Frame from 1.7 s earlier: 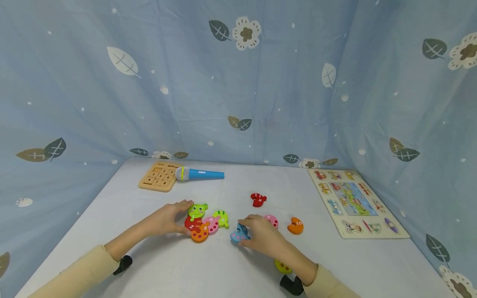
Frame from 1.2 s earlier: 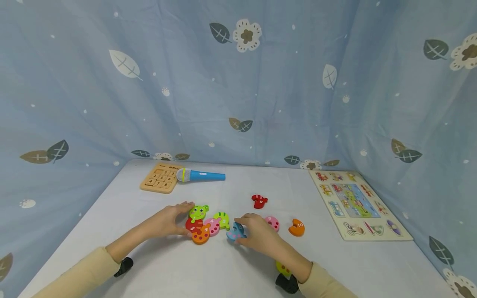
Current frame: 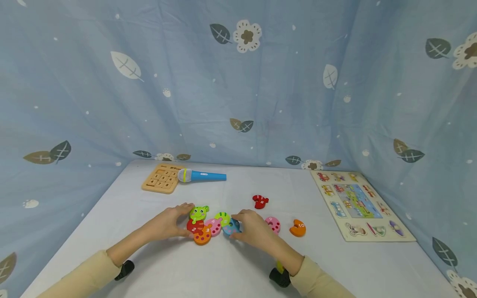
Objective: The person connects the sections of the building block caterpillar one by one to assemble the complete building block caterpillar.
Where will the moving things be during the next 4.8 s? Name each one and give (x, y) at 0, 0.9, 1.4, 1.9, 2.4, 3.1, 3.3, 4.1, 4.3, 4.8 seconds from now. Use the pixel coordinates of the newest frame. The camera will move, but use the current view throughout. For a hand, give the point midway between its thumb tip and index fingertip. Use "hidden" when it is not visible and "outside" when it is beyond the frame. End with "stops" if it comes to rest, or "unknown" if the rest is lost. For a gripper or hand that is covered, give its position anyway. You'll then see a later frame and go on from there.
right hand: (228, 230) (227, 231) (227, 233) (229, 232) (236, 233) (260, 250) (269, 253) (288, 274) stops

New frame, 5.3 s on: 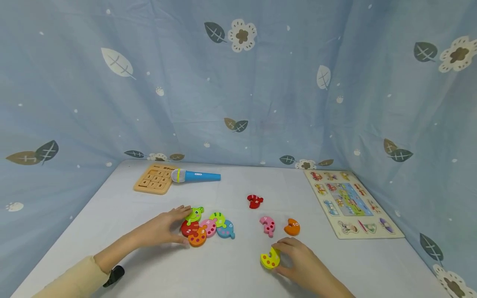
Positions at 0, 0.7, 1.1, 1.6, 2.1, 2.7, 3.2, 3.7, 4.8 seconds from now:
yellow caterpillar block: (270, 259) (251, 246) (242, 241) (236, 239) stops
right hand: (271, 264) (253, 250) (242, 246) (236, 244) (234, 240) (233, 242) (235, 240) (244, 226) (251, 205)

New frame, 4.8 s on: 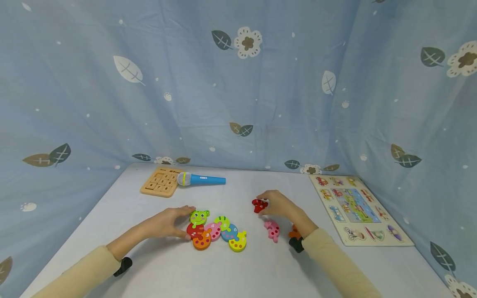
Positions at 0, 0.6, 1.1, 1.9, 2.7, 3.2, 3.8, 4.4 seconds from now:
red caterpillar block: (260, 205) (259, 206) (259, 210) (254, 220) (250, 227) (249, 231) stops
right hand: (256, 209) (255, 209) (254, 214) (250, 224) (247, 232) (244, 236) stops

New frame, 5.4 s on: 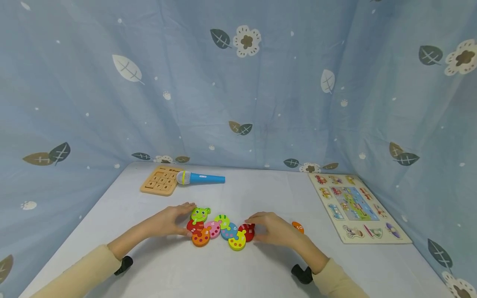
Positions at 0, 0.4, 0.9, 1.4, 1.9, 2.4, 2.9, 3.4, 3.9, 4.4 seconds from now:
pink caterpillar block: (272, 230) (272, 230) (271, 228) (271, 227) (271, 227) (269, 226) (264, 224) (258, 223) stops
right hand: (247, 235) (257, 230) (269, 230) (267, 229) (266, 229) (264, 228) (259, 227) (253, 226) stops

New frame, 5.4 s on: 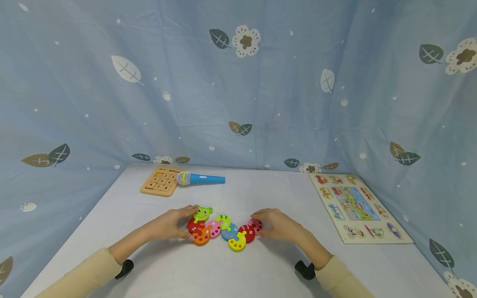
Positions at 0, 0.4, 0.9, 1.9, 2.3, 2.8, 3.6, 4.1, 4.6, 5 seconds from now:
orange caterpillar tail block: hidden hidden (293, 234) (297, 230) (296, 230) (296, 230) (284, 233) (277, 236) (271, 238) (267, 236)
right hand: (253, 229) (262, 233) (273, 236) (296, 234) (297, 234) (295, 234) (282, 236) (276, 240) (270, 242) (265, 240)

